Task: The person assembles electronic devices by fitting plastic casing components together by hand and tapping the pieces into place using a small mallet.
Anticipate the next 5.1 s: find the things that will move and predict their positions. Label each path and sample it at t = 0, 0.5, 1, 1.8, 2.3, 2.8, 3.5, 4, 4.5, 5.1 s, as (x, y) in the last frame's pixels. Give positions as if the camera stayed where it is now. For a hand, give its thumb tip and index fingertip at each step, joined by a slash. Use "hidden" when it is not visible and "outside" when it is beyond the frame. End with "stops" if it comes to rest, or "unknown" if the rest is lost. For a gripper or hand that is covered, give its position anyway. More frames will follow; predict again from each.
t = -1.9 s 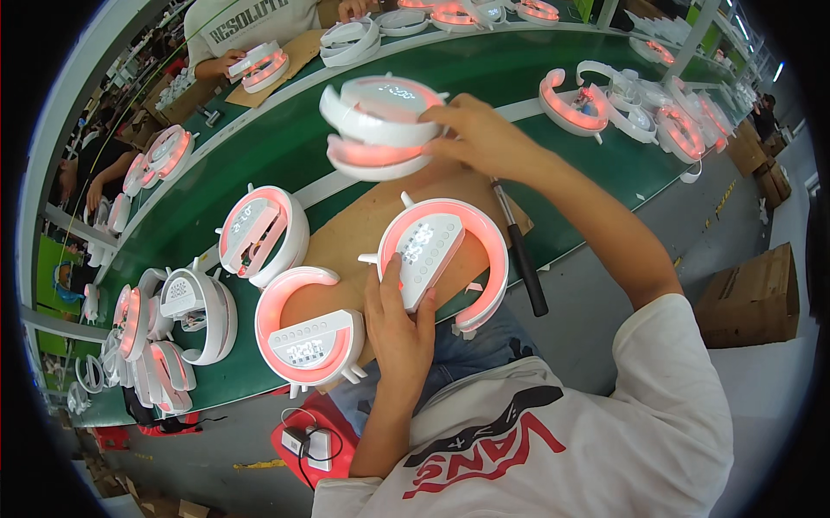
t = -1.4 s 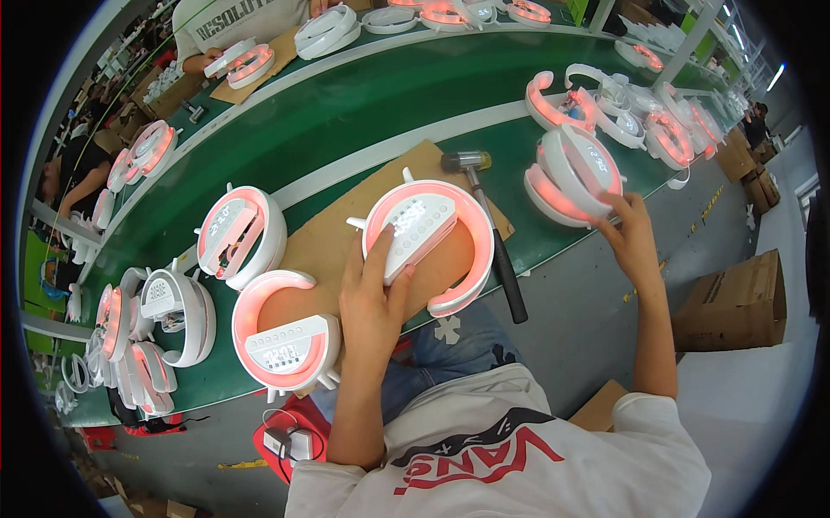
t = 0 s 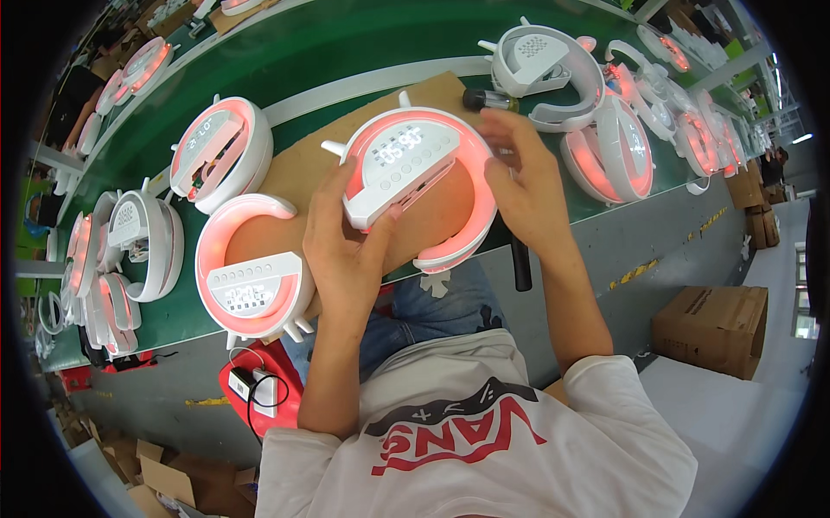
white G-shaped clock lamp with red glow: (419, 184) (422, 188) (433, 203) (467, 302) (467, 311) (456, 303) (381, 182) (358, 147) (351, 142) (345, 142)
small mallet with black grip: (510, 188) (510, 188) (510, 188) (510, 188) (510, 188) (510, 188) (510, 188) (506, 179) (532, 207) (520, 228)
left hand: (392, 211)/(353, 160) (400, 216)/(372, 168) (409, 228)/(378, 178) (438, 338)/(395, 236) (459, 379)/(408, 270) (498, 336)/(425, 230) (444, 178)/(434, 77) (364, 215)/(396, 138) (376, 199)/(373, 132) (379, 193)/(358, 128)
right hand: (491, 155)/(486, 116) (475, 166)/(464, 123) (480, 177)/(476, 135) (554, 297)/(512, 233) (538, 360)/(525, 238) (481, 365)/(496, 260) (432, 306)/(419, 251) (508, 235)/(519, 210) (555, 281)/(550, 229) (556, 302)/(548, 242)

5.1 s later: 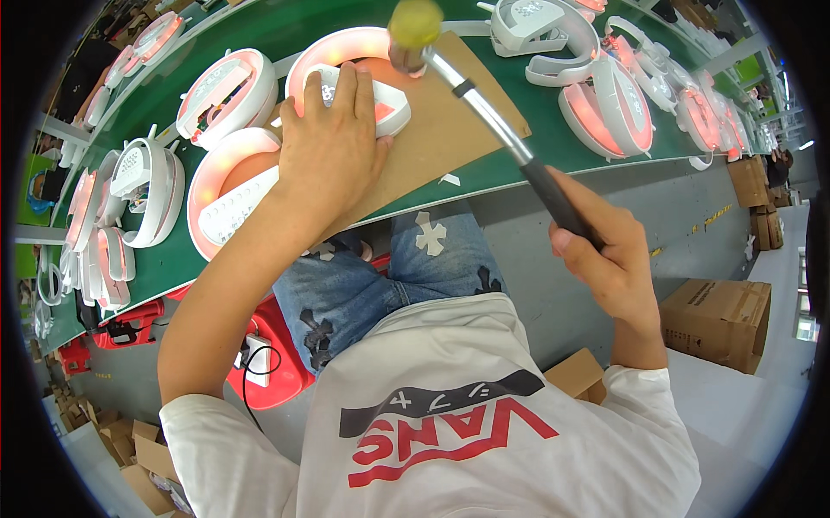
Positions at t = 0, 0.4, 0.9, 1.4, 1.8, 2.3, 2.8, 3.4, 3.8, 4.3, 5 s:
white G-shaped clock lamp with red glow: (350, 85) (358, 85) (374, 87) (431, 96) (424, 99) (437, 123) (430, 115) (433, 113) (440, 118) (441, 114) (406, 111)
small mallet with black grip: (516, 149) (504, 169) (553, 166) (600, 173) (561, 196) (563, 227) (571, 210) (591, 220) (567, 209) (506, 163) (449, 71)
left hand: (380, 137)/(363, 72) (374, 139)/(385, 65) (363, 140)/(389, 65) (402, 147)/(445, 79) (443, 160)/(452, 86) (431, 184)/(417, 143) (434, 178)/(423, 137) (433, 176)/(426, 148) (424, 184)/(407, 106) (421, 181)/(408, 130) (446, 148)/(436, 126)
right hand: (557, 238)/(546, 175) (551, 238)/(532, 181) (589, 247)/(577, 191) (622, 264)/(620, 201) (591, 267)/(586, 210) (606, 289)/(602, 230) (605, 281)/(599, 225) (614, 309)/(614, 241) (614, 291)/(608, 226) (548, 247)/(546, 182) (468, 152)/(462, 122)

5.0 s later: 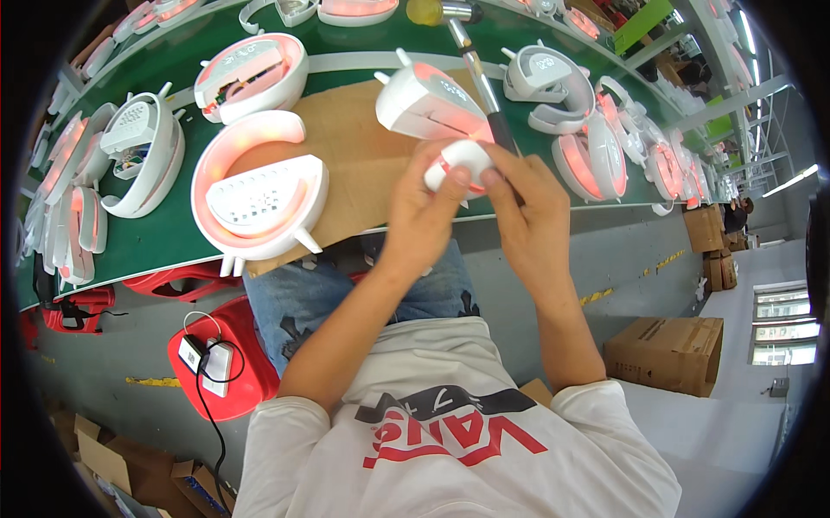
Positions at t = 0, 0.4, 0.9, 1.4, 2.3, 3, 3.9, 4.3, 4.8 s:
white G-shaped clock lamp with red glow: (441, 129) (444, 121) (425, 143) (427, 153) (432, 154) (437, 151) (394, 140) (465, 138) (434, 138)
small mallet with black grip: (490, 104) (486, 112) (493, 125) hidden hidden hidden hidden hidden hidden
open white lamp casing halves with wiring: (327, 10) (327, 10) (327, 10) (238, 16) (216, 23) (165, 48) (40, 221) (45, 225) (38, 268)
left hand: (472, 169)/(461, 149) (485, 166)/(466, 145) (432, 190)/(401, 160) (455, 215)/(440, 188) (464, 220)/(452, 187) (478, 223)/(463, 184) (451, 237)/(416, 195) (507, 217)/(489, 184) (481, 207)/(453, 190)
right hand: (491, 175)/(490, 148) (505, 179)/(502, 140) (525, 142)/(514, 110) (235, 39)/(225, 29) outside (213, 15)/(218, 10) unknown

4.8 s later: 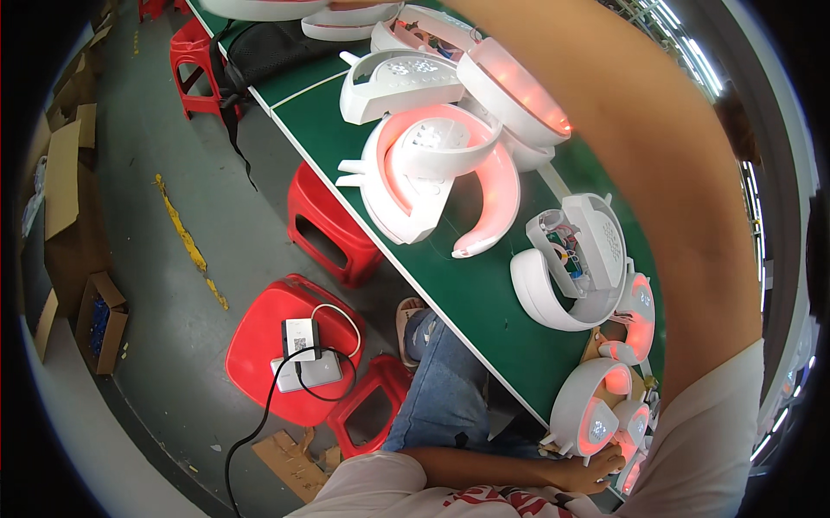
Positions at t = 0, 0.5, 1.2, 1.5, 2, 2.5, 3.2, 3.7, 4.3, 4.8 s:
white G-shaped clock lamp with red glow: (632, 433) hidden hidden hidden hidden hidden (612, 442) (632, 439) (656, 439) (659, 435)
open white lamp casing halves with wiring: (298, 12) (208, 30) (214, 35) (199, 45) (244, 8) (230, 13) (389, 10) stops
left hand: (611, 473)/(620, 465) (604, 483)/(616, 466) (595, 466)/(601, 451) (597, 457)/(602, 444) (576, 446)/(579, 434) (606, 444)/(607, 435) (587, 460)/(609, 443) (592, 463)/(615, 445) (642, 460)/(641, 447) (645, 463)/(645, 449)
right hand: outside outside outside (214, 35)/(219, 6) outside outside (652, 452)/(658, 429) (614, 472)/(624, 462) (645, 468)/(654, 452) (645, 465)/(656, 450)

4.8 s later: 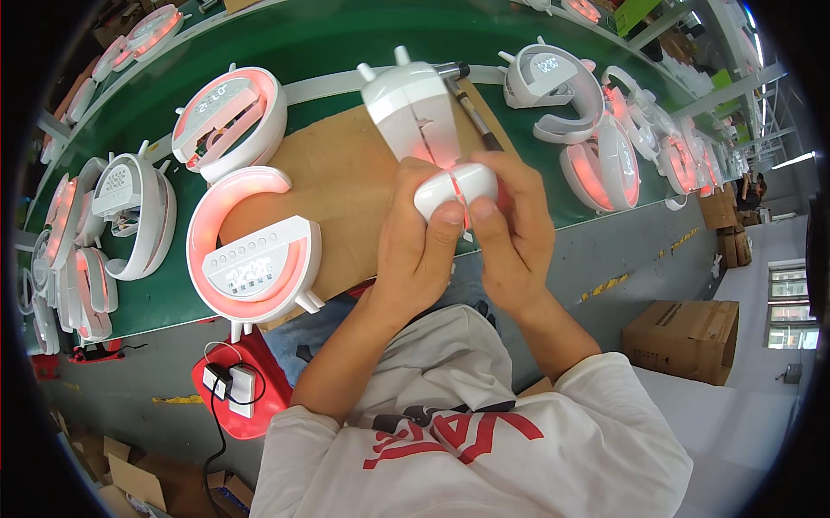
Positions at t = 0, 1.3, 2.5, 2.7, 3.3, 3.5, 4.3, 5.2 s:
white G-shaped clock lamp with red glow: (431, 142) (409, 158) (398, 168) (400, 166) (398, 169) (399, 170) (392, 173) (404, 149)
left hand: (460, 205)/(454, 178) (443, 225)/(441, 202) (428, 240)/(431, 211) (428, 241)/(431, 213) (427, 241)/(433, 212) (431, 240)/(432, 216) (460, 260)/(435, 222) (405, 218)/(391, 177)
right hand: (479, 202)/(478, 157) (464, 237)/(472, 181) (460, 249)/(467, 196) (455, 248)/(464, 194) (454, 252)/(463, 198) (450, 253)/(460, 200) (444, 271)/(447, 212) (447, 207)/(405, 174)

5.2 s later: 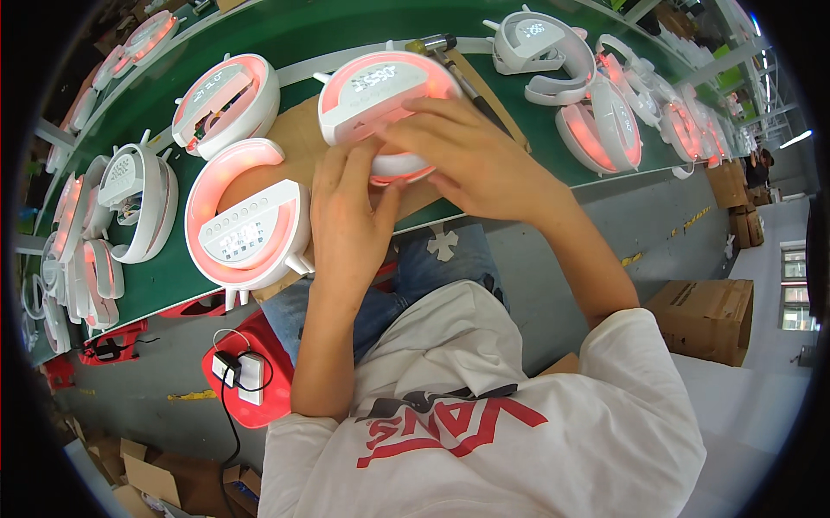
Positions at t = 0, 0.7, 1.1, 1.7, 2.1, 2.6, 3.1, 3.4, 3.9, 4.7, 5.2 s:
white G-shaped clock lamp with red glow: (389, 114) (413, 104) (413, 111) (423, 117) (427, 118) (422, 122) (422, 120) (417, 119) (423, 111) (405, 107) (402, 108)
small mallet with black grip: (476, 97) (492, 100) (505, 67) (438, 71) (427, 82) (434, 89) (446, 90) (553, 127) (542, 183) (562, 184) (561, 184)
left hand: (396, 184)/(380, 143) (393, 152)/(400, 100) (388, 173)/(368, 106) (415, 182)/(398, 151) (419, 178)/(406, 146) (424, 179)/(410, 147) (436, 180)/(435, 149) (435, 179)/(423, 150) (456, 175)/(444, 145) (450, 160)/(442, 136) (433, 171)/(432, 138)
right hand: (438, 169)/(390, 135) (525, 157)/(522, 142) (507, 132)/(515, 84) (470, 161)/(461, 151) (479, 160)/(473, 152) (473, 153)/(469, 148) (493, 145)/(473, 103) (610, 199)/(605, 153) (589, 247)/(589, 204) (606, 260)/(608, 216) (608, 262)/(615, 214)

